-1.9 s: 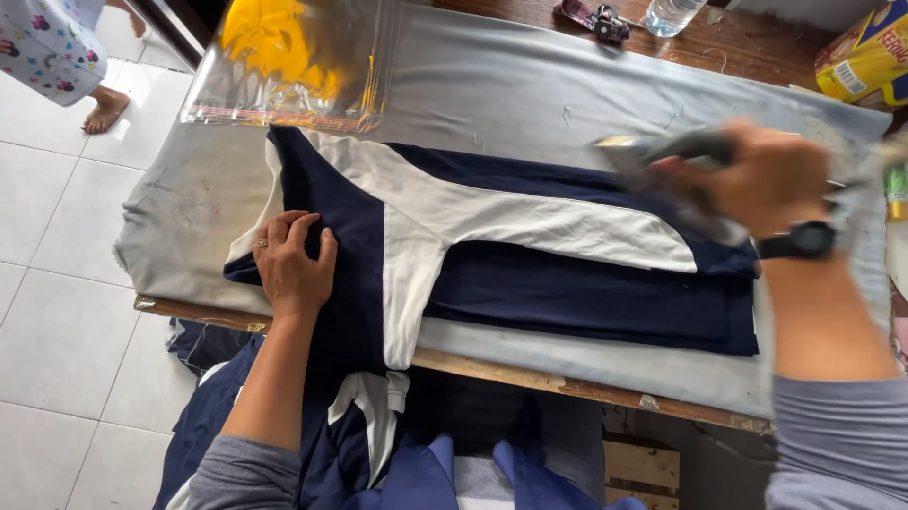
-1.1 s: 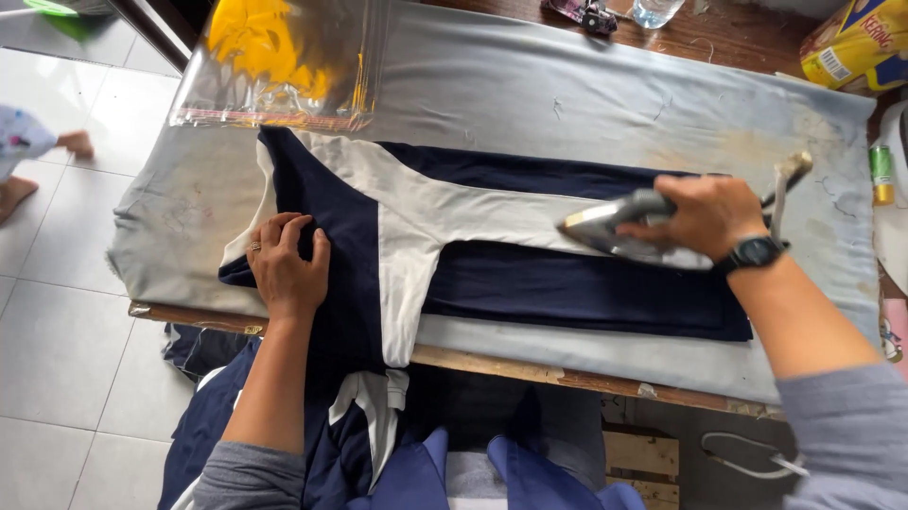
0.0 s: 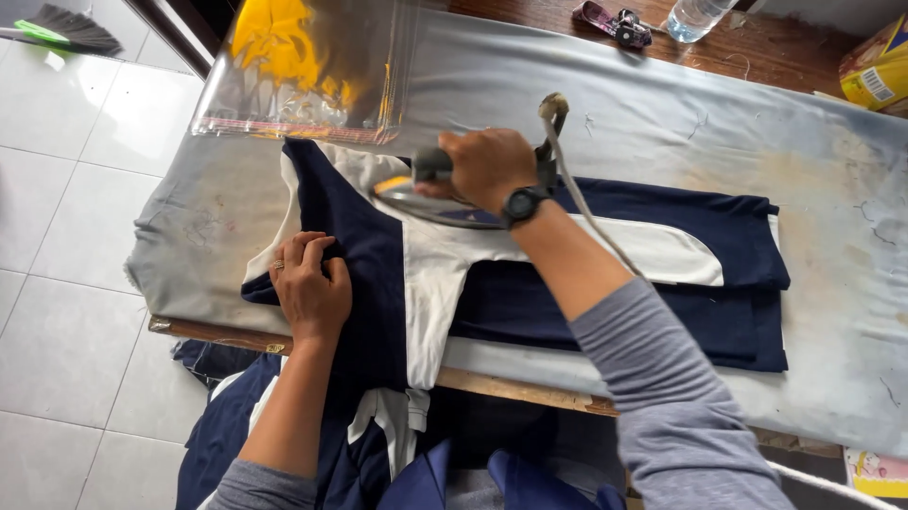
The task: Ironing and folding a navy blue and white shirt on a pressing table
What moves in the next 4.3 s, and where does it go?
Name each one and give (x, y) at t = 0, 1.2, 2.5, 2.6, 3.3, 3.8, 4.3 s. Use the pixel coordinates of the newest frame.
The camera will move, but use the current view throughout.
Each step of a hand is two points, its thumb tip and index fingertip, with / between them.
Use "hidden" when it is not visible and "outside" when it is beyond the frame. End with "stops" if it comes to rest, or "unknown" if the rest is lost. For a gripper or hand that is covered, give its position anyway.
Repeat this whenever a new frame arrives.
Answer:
navy blue and white shirt: (497, 276) (498, 261) (500, 295) (503, 293) (510, 263) stops
gray electric iron: (457, 191) (865, 285) stops
left hand: (328, 261)/(333, 245) (328, 262)/(336, 249) (434, 306)/(456, 297) (446, 286)/(437, 279) (367, 193)/(368, 176) (349, 179)/(348, 172) (360, 158)/(360, 156)
right hand: (419, 193)/(455, 159) (732, 239)/(785, 200) (475, 445)/(469, 421) (550, 379)/(538, 334) (736, 298)/(771, 271) (764, 268)/(773, 262) (760, 253)/(769, 253)

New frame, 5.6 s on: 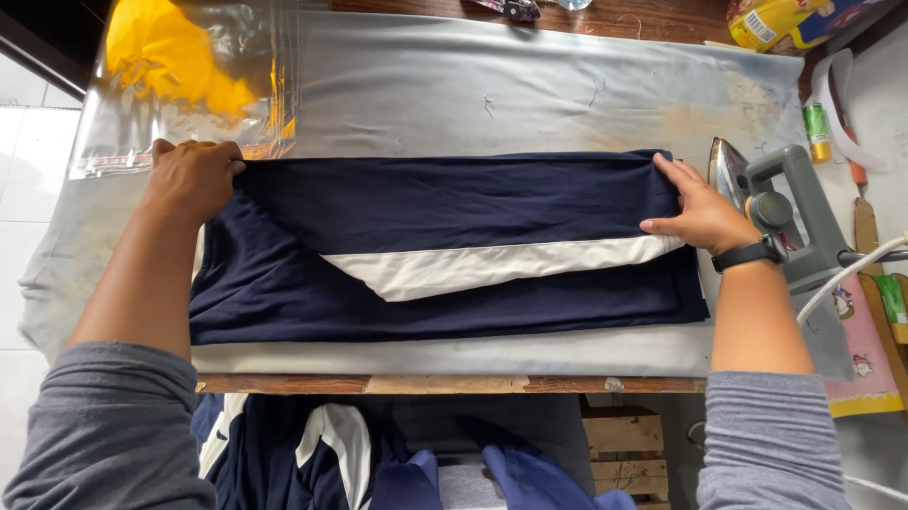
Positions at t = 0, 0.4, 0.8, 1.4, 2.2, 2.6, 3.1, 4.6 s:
navy blue and white shirt: (447, 248) (438, 245) (440, 242) (429, 243) (433, 244) (437, 244) (435, 247) (413, 218)
gray electric iron: (773, 215) (773, 215) (773, 215) (773, 215) (773, 215) (773, 215) (773, 215) (398, 263)
left hand: (229, 160)/(236, 169) (211, 166)/(209, 171) (173, 183)/(196, 157) (365, 206)/(379, 189) (433, 253)/(427, 197) (448, 265)/(437, 199) (444, 298)/(435, 201) (234, 169)/(218, 152)
right hand: (647, 224)/(656, 154) (641, 219)/(660, 151) (568, 235)/(597, 181) (371, 276)/(362, 275) (647, 224)/(670, 224) (666, 217)/(686, 226) (584, 231)/(627, 171) (387, 258)/(409, 232)

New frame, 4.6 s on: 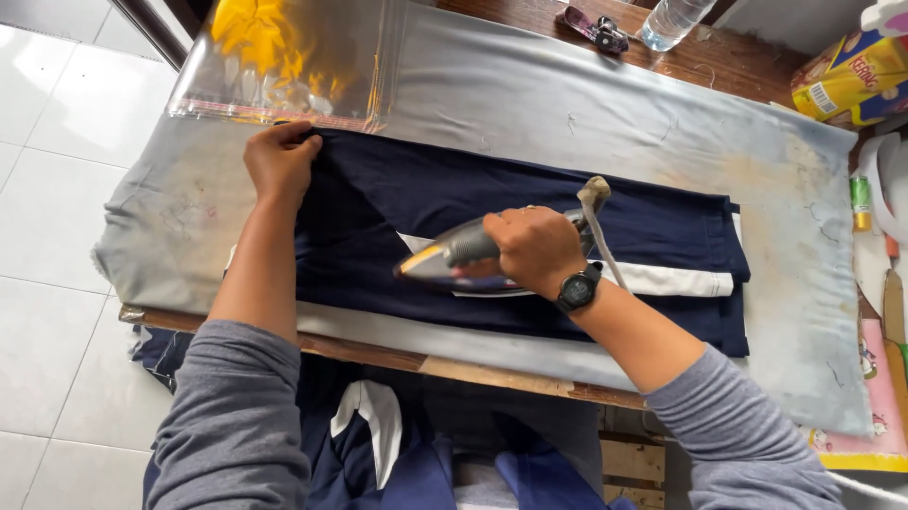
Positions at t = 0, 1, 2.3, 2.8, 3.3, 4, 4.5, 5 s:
navy blue and white shirt: (475, 220) (492, 241) (504, 244) (498, 242) (493, 242) (505, 246) (487, 235) (467, 236)
gray electric iron: (482, 258) (528, 251) (603, 175) (535, 169) (668, 208) (850, 288) stops
left hand: (320, 142)/(309, 124) (309, 139)/(295, 125) (501, 230)/(451, 181) (491, 223)/(423, 183) (491, 226)/(444, 178) (512, 259)/(510, 202) (559, 344)/(560, 280) (559, 351)/(570, 292)
right hand: (470, 252)/(496, 230) (510, 257)/(545, 226) (566, 181)/(616, 157) (505, 173)/(548, 149) (621, 183)/(680, 187) (734, 250)/(762, 216) (697, 268)/(728, 271) (627, 252)/(644, 203)

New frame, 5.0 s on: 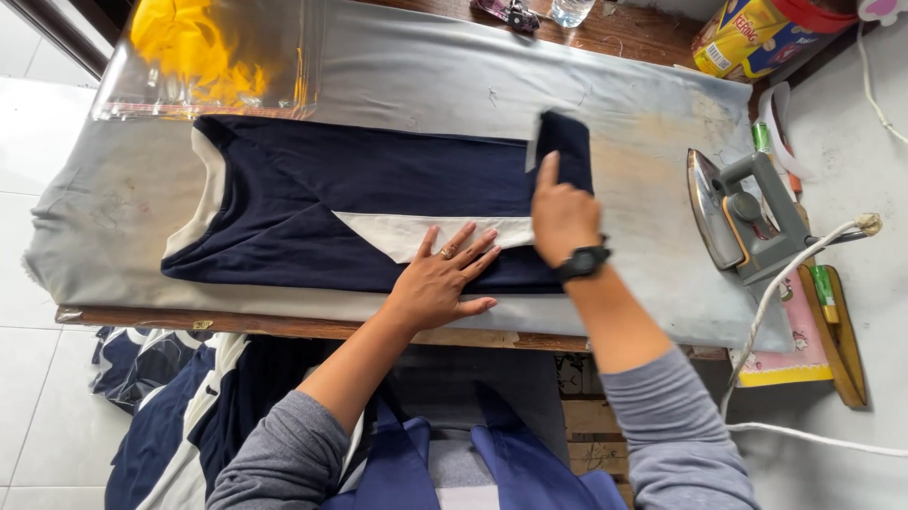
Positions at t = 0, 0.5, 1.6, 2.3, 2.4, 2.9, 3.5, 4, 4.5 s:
navy blue and white shirt: (397, 208) (386, 209) (388, 207) (566, 231) (507, 218) (509, 225) (480, 224) (513, 222) (518, 217)
left hand: (495, 304)/(500, 248) (494, 305)/(500, 249) (488, 304)/(493, 257) (451, 281)/(454, 240) (440, 233)/(449, 217) (433, 195)/(441, 199) (400, 239)/(399, 177) (447, 226)/(436, 179) (443, 200)/(423, 162)
right hand: (549, 207)/(557, 160) (511, 214)/(518, 164) (564, 230)/(573, 173) (685, 212)/(679, 144) (530, 191)/(553, 156) (434, 264)/(425, 223) (560, 214)/(577, 190) (583, 195)/(601, 162) (590, 150)/(602, 132)

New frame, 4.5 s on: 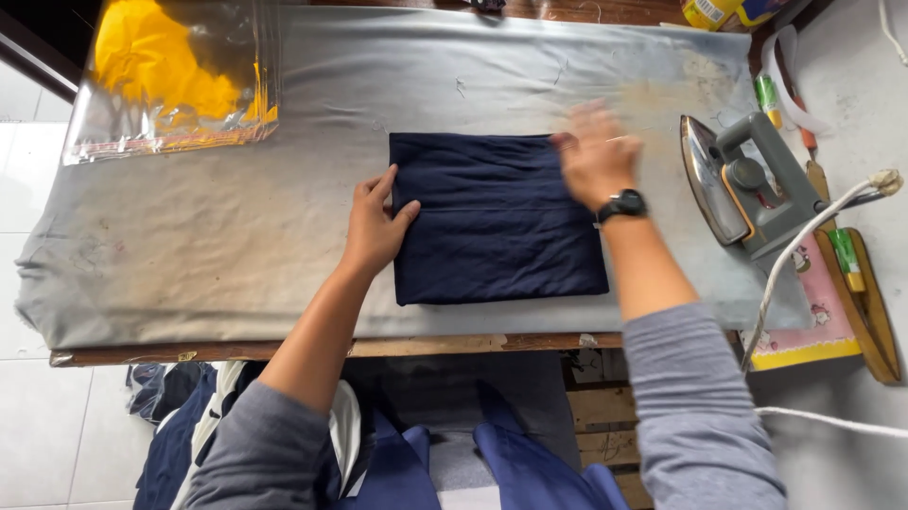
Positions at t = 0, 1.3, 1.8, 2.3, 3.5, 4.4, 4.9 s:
navy blue and white shirt: (497, 217) (473, 232) (478, 222) (490, 225) (534, 115) (506, 166) (482, 243)
gray electric iron: (741, 180) (461, 152) (512, 238) (591, 192) (672, 196) stops
left hand: (416, 208)/(392, 170) (392, 307)/(403, 316) (389, 308)/(400, 316) (391, 308)/(403, 317) (388, 311)/(396, 314) (434, 259)/(416, 235) (387, 307)/(380, 273)
right hand: (570, 136)/(581, 115) (415, 154)/(453, 121) (477, 251)/(517, 217) (544, 176)/(599, 156) (578, 108)/(525, 2) (573, 242)/(596, 221) (523, 337)/(550, 275)

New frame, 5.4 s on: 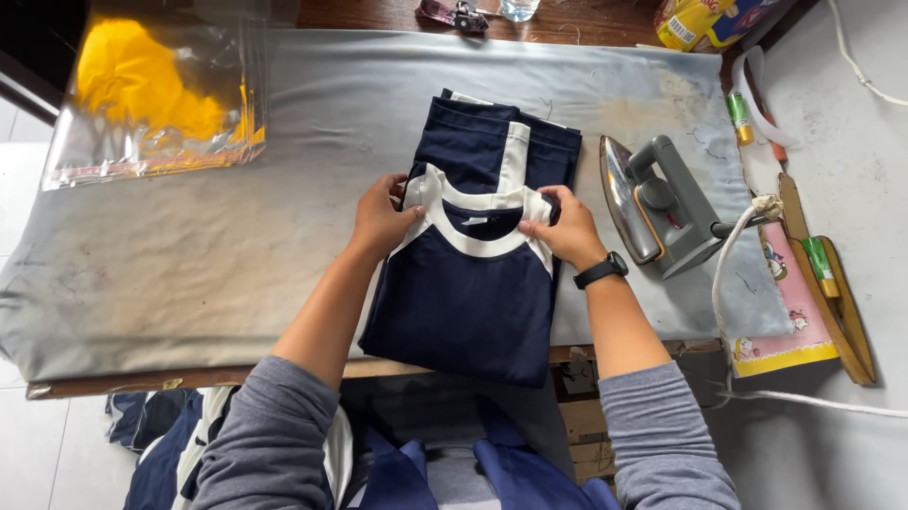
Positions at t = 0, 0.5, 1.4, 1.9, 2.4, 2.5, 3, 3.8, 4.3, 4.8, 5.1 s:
navy blue and white shirt: (472, 255) (474, 244) (478, 252) (471, 275) (466, 274) (465, 276) (471, 272) (470, 272) (462, 273) stops
gray electric iron: (655, 203) (655, 203) (655, 203) (655, 203) (655, 203) (655, 203) (655, 203) (647, 200) (440, 280) (494, 330) (488, 262)
left hand: (421, 209)/(407, 180) (397, 244)/(396, 244) (401, 327)/(418, 307) (405, 328)/(416, 317) (412, 305)/(425, 288) (427, 272)/(441, 256) (436, 178)/(430, 180) (381, 287)/(370, 264) (371, 327)/(359, 303) (362, 325)/(344, 302) (363, 327)/(345, 300)
right hand: (520, 228)/(541, 192) (542, 291)/(535, 290) (502, 162)/(515, 125) (496, 259)/(490, 228) (461, 240)/(450, 198) (508, 231)/(494, 201) (549, 242)/(574, 203) (637, 157)/(674, 153) (410, 271)/(452, 250) (466, 327)/(511, 306) (459, 263)/(505, 250)

